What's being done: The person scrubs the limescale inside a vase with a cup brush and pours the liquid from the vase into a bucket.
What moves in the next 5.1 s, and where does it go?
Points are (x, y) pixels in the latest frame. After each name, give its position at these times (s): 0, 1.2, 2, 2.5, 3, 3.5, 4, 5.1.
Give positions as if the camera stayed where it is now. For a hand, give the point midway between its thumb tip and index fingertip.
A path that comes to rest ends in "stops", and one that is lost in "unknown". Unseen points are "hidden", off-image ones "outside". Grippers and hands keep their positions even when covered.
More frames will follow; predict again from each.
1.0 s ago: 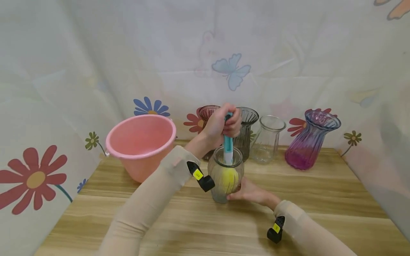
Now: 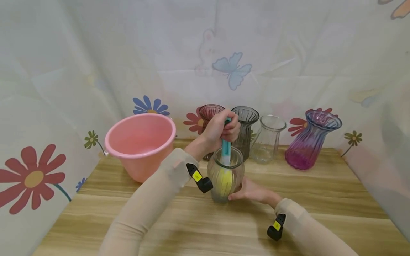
teal cup brush with yellow sponge head: (226, 156) (227, 155) (227, 159) (232, 139) (229, 161) (229, 162) (231, 145) (226, 160)
left hand: (233, 122) (234, 122) (236, 125) (238, 100) (238, 129) (238, 131) (238, 107) (233, 130)

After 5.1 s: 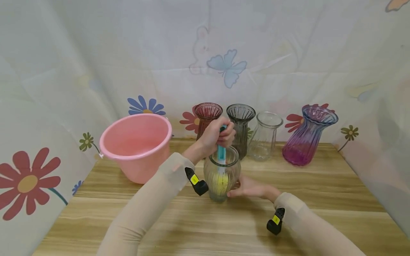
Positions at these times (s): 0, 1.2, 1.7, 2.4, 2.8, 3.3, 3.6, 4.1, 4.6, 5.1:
teal cup brush with yellow sponge head: (222, 159) (224, 153) (221, 161) (219, 145) (208, 125) (185, 128) (162, 127) (155, 151) (171, 166) (173, 175)
left hand: (229, 128) (231, 118) (229, 129) (220, 107) (189, 84) (143, 97) (108, 103) (138, 110) (202, 132) (206, 146)

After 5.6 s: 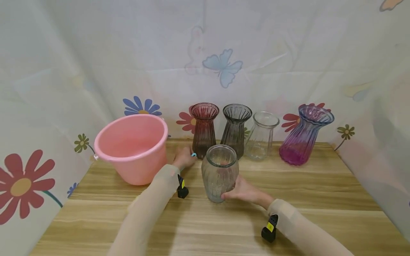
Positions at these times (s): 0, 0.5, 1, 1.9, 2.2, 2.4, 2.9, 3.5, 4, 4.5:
clear ribbed rounded glass vase: (220, 174) (220, 173) (220, 174) (197, 144) (185, 133) (181, 128) (176, 117) (179, 113) (176, 118) (187, 131)
left hand: (196, 157) (198, 160) (200, 152) (109, 128) (108, 132) (109, 133) (108, 135) (108, 135) (122, 122) (183, 135)
right hand: (223, 182) (223, 180) (223, 176) (210, 150) (202, 138) (197, 131) (184, 114) (185, 109) (192, 121) (199, 140)

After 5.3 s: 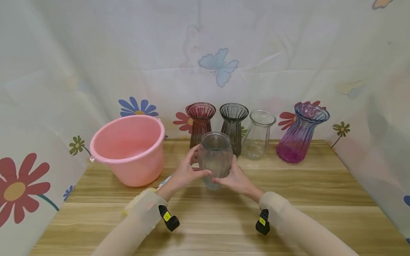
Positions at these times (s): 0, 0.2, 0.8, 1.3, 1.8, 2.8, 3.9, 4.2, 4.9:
clear ribbed rounded glass vase: (215, 159) (219, 161) (242, 159) (260, 155) (263, 150) stops
blue and purple gradient glass vase: (300, 134) (300, 134) (300, 134) (300, 134) (300, 134) (301, 134) (305, 151) (307, 164) (271, 179)
left hand: (210, 156) (214, 157) (235, 156) (252, 152) (254, 148) (227, 178) (226, 183) (234, 184) (259, 180)
right hand: (222, 163) (225, 163) (244, 165) (261, 161) (266, 156) (308, 131) (310, 138) (309, 151) (269, 171)

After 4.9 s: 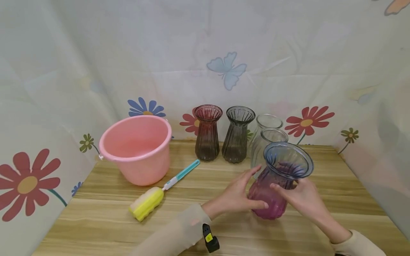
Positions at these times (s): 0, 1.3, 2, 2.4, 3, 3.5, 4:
teal cup brush with yellow sponge head: (168, 186) (168, 186) (169, 185) (167, 185) (173, 179) (172, 167) (165, 144)
blue and purple gradient glass vase: (277, 182) (220, 177) stops
left hand: (265, 183) (222, 175) (201, 163) (199, 163) (203, 154) (201, 132) (153, 105)
right hand: (275, 174) (221, 171) (226, 180) stops

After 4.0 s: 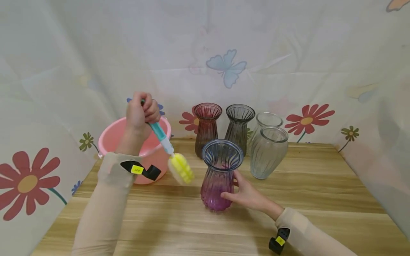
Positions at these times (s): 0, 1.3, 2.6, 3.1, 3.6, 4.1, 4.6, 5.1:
teal cup brush with yellow sponge head: (165, 143) (181, 125) hidden (221, 168) (218, 157) (217, 147) (219, 171) (219, 171)
left hand: (151, 104) (139, 88) unknown

